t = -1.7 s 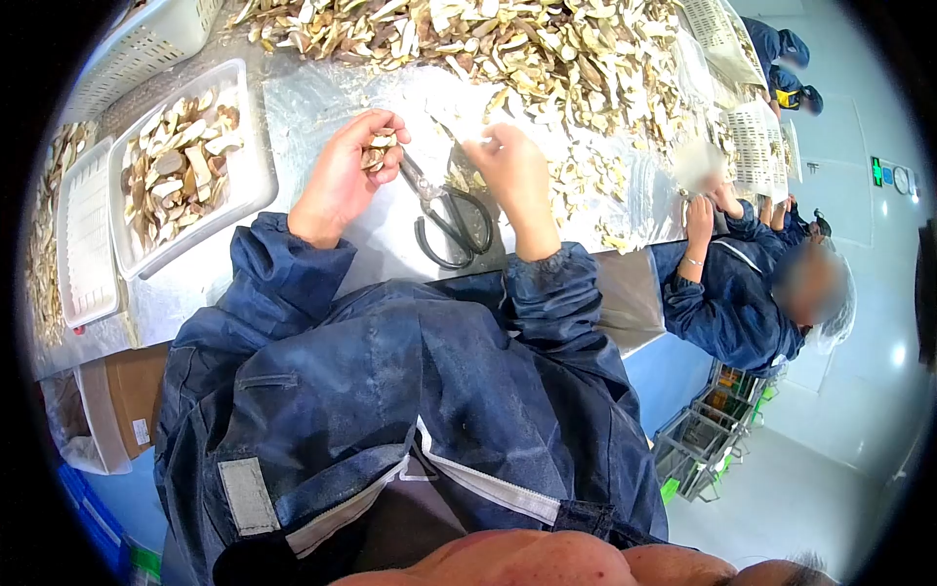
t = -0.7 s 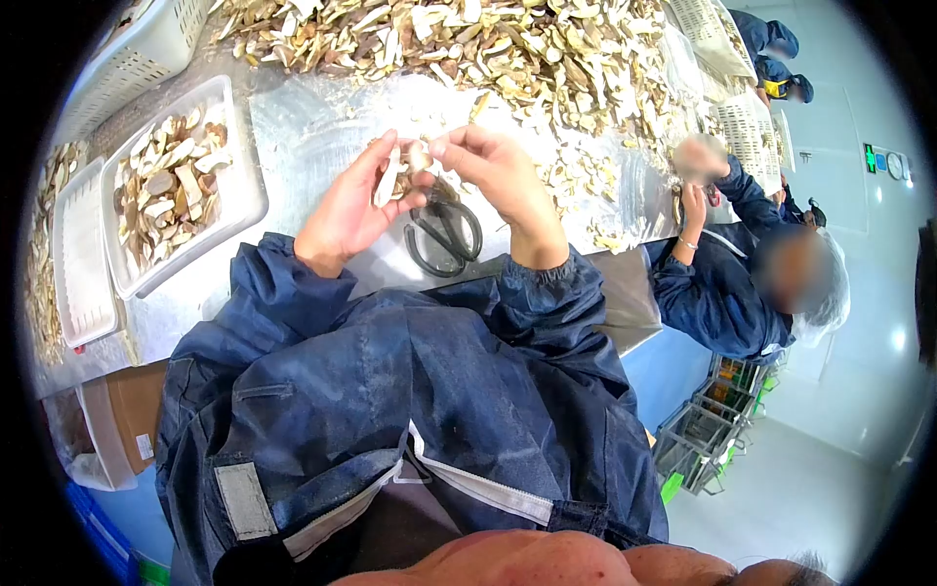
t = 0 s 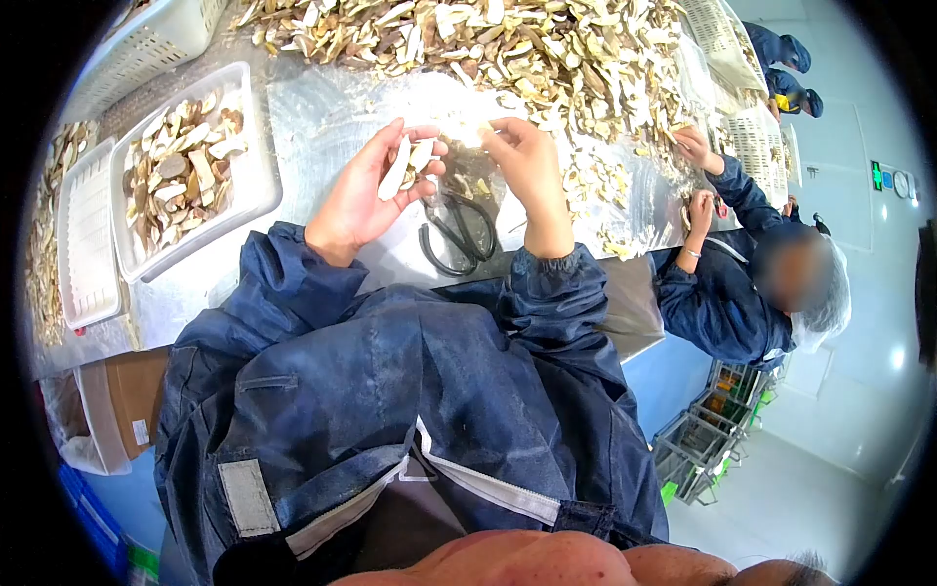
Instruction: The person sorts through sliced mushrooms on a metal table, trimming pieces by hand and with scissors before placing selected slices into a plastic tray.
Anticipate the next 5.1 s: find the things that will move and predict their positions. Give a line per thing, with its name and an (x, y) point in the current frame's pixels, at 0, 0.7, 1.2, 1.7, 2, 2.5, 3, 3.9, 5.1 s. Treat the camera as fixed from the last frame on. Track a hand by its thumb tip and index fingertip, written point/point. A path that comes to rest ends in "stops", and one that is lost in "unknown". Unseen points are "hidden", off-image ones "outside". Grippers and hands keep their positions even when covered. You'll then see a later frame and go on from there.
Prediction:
black-handled scissors: (441, 212) (441, 212) (441, 212) (441, 212) (438, 211) (436, 209) (451, 190) (441, 219) (401, 223)
handful of long white mushroom slices: (404, 166) (406, 174) (401, 175) (401, 187) (384, 173) (374, 161) (381, 171) (391, 177) hidden
left hand: (394, 123)/(436, 133) (407, 135)/(430, 136) (414, 139)/(423, 141) (427, 147)/(433, 142) (400, 131)/(407, 127) (387, 118)/(390, 115) (401, 130)/(403, 125) (408, 142)/(410, 131) (153, 110)/(152, 106)
right hand: (480, 136)/(487, 133) (439, 150)/(436, 153) (505, 114)/(513, 104) (446, 138)/(444, 136) (452, 235)/(460, 210) (466, 243)/(467, 189) (433, 221)/(460, 176) (444, 240)/(455, 204) (440, 167)/(448, 148)

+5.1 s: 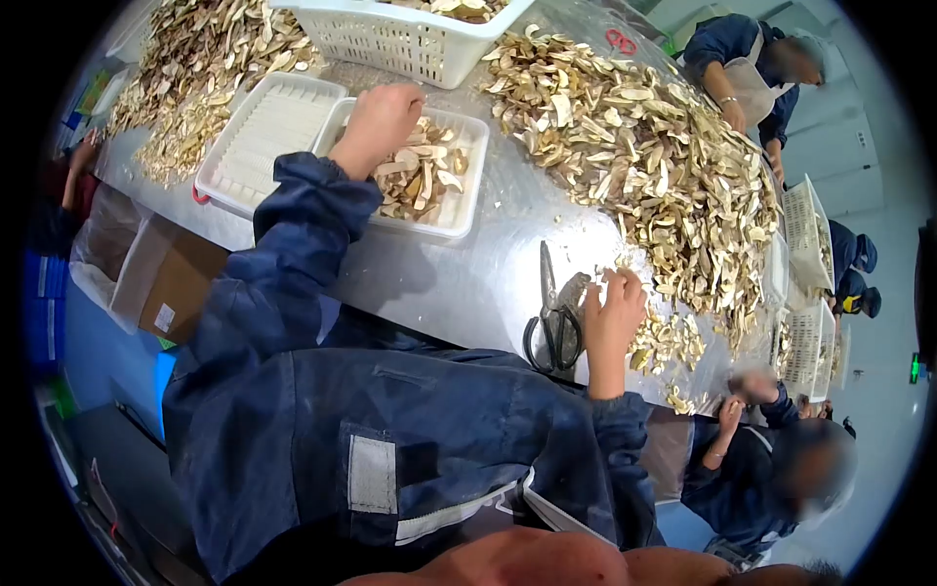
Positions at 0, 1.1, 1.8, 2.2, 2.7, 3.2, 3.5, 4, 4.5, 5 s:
black-handled scissors: (552, 312) (556, 314) (553, 313) (584, 319) (585, 332) (588, 335) (584, 339) (565, 323) stops
small pale mushroom piece: hidden hidden (479, 137) (543, 238) (571, 283) (565, 284) (558, 271) hidden hidden hidden
left hand: (421, 106)/(417, 101) (433, 132)/(426, 127) (484, 142)/(475, 144) (540, 240)/(541, 238) (568, 284)/(566, 281) (563, 281)/(565, 279) (556, 276)/(556, 268) (438, 170)/(451, 148) (568, 311)/(585, 301) (605, 295)/(619, 295)
right hand: (597, 286)/(607, 275) (569, 325)/(573, 318) (554, 338)/(570, 310) (567, 345)/(591, 318) (568, 350)/(590, 324) (576, 344)/(591, 329) (575, 349)/(592, 340) (558, 336)/(567, 327) (623, 309)/(630, 303) (712, 308)/(719, 306)

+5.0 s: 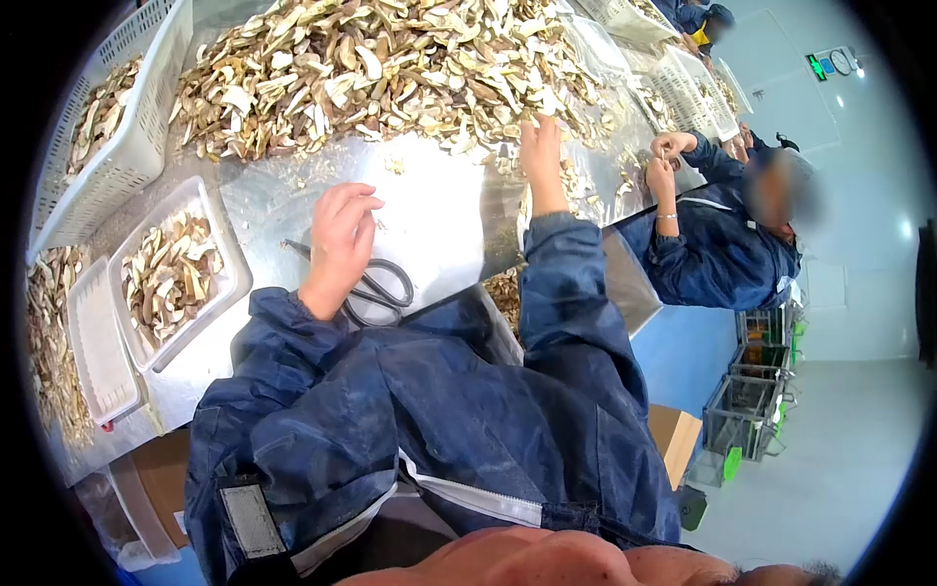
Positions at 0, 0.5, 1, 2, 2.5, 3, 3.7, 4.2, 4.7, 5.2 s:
handful of yellowish mushroom slices: hidden hidden hidden hidden (459, 187) (406, 205) (422, 241) (423, 246) (388, 211) (369, 219)
left hand: (366, 217)/(376, 206) (352, 213)/(363, 206) (346, 214)/(356, 209) (344, 212)/(354, 206) (383, 217)/(392, 209) (392, 210)/(396, 190) (419, 241)/(418, 242) (421, 246)/(418, 245) (389, 207)/(401, 209) (380, 209)/(388, 211)
right hand: (526, 126)/(535, 118) (463, 113)/(474, 110) (445, 123)/(443, 122) (497, 167)/(508, 165) (459, 200)/(473, 187) (421, 216)/(416, 208) (424, 232)/(424, 230) (445, 216)/(446, 216) (470, 191)/(479, 187) (460, 188)/(464, 181)

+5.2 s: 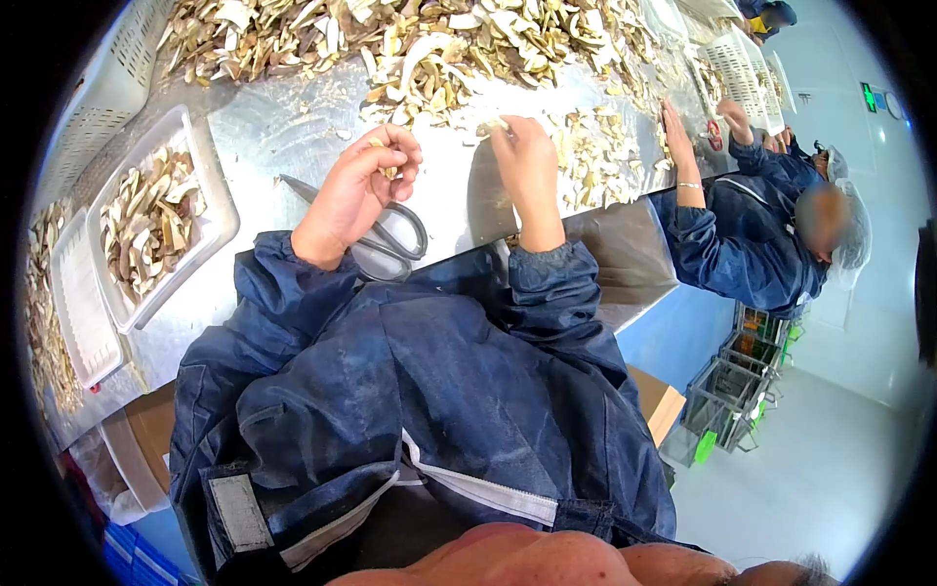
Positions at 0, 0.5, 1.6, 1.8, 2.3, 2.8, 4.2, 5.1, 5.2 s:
handful of yellowish mushroom slices: (385, 158) (381, 163) (384, 168) (387, 164) (388, 160) (387, 169) (401, 179) (390, 157) (393, 162)
left hand: (400, 148)/(409, 150) (385, 137)/(408, 142) (396, 142)/(415, 140) (396, 139)/(412, 135) (402, 143)/(416, 132) (393, 135)/(407, 135) (411, 144)/(433, 141) (397, 135)/(414, 122) (399, 137)/(417, 125)
right hand: (497, 129)/(503, 121) (479, 128)/(479, 118) (510, 138)/(515, 134) (476, 91)/(483, 84) (450, 145)/(465, 142) (417, 163)/(440, 142) (455, 131)/(446, 137) (465, 130)/(454, 127) (448, 143)/(435, 134)

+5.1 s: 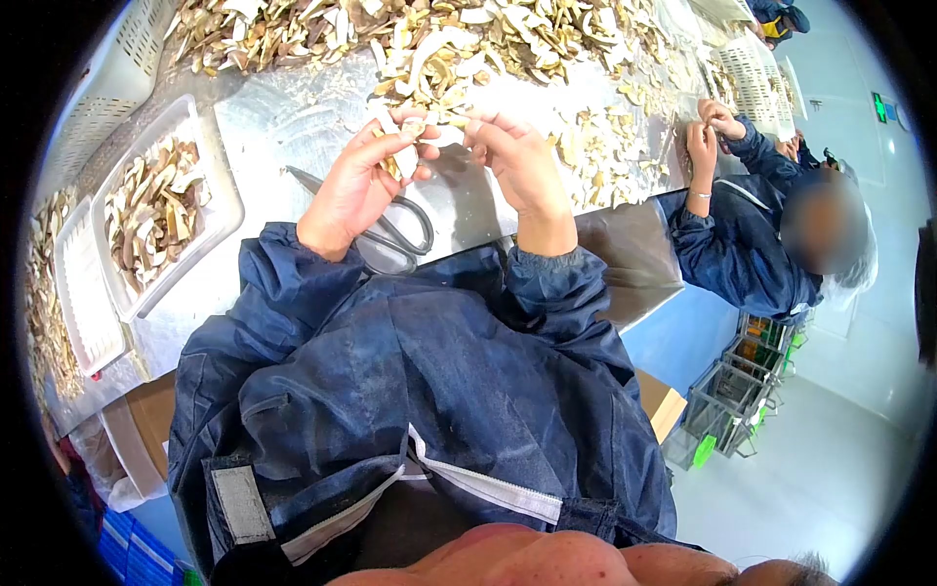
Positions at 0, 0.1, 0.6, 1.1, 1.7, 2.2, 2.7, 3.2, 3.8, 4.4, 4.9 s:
handful of yellowish mushroom slices: (398, 151) (401, 156) (402, 152) (410, 154) (393, 148) (405, 158) (405, 156) (376, 141) (359, 131) (209, 175) hidden
curved white mushroom slice: hidden hidden hidden (480, 74) (427, 149) (434, 176) (433, 174) hidden hidden hidden hidden
left hand: (405, 129)/(423, 116) (408, 131)/(426, 119) (402, 131)/(425, 115) (391, 123)/(431, 118) (413, 132)/(413, 125) (437, 164)/(429, 166) (437, 173)/(427, 174) (399, 123)/(399, 123) (358, 106)/(362, 100) (184, 154)/(203, 139) (141, 184)/(122, 167)
right hand: (475, 125)/(464, 122) (457, 138)/(444, 129) (479, 94)/(496, 86) (482, 70)/(503, 78) (436, 140)/(435, 156) (450, 148)/(447, 150) (444, 166)/(441, 168) (496, 138)/(506, 127) (440, 131)/(446, 141) (448, 128)/(453, 118) (436, 158)/(436, 151)

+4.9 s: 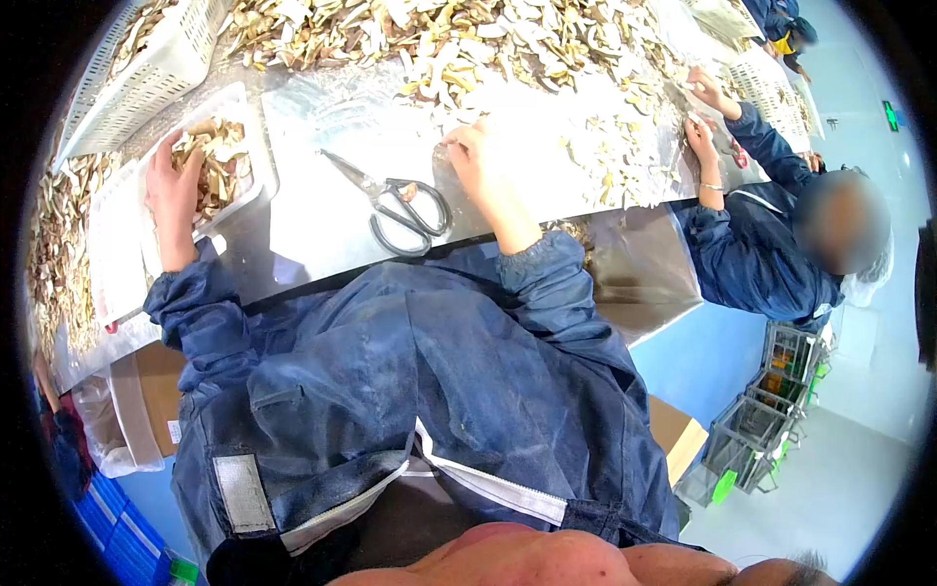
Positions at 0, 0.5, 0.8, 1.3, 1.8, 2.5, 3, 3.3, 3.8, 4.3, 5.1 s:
handful of white and brown mushroom slices: hidden (390, 150) (373, 173) (383, 168) (394, 164) (378, 120) (379, 125) (376, 127) (377, 129) (376, 130) (395, 119)
left hand: (190, 147)/(174, 131) (354, 131)/(396, 140) (383, 163)/(389, 166) (414, 165)/(413, 179) (394, 125)/(413, 136) (380, 90)/(395, 100) (382, 91)/(398, 95) (382, 96)/(394, 98) (386, 107)/(399, 96) (385, 105)/(397, 99) (421, 111)/(426, 103)
right hand: (453, 149)/(453, 143) (415, 159)/(418, 149) (434, 129)/(441, 118) (463, 158)/(472, 144) (472, 108)/(485, 97) (499, 123)/(500, 102) (527, 114)/(525, 100) (484, 86)/(483, 71) (469, 111)/(470, 99) (483, 114)/(486, 105) (435, 110)/(434, 102)

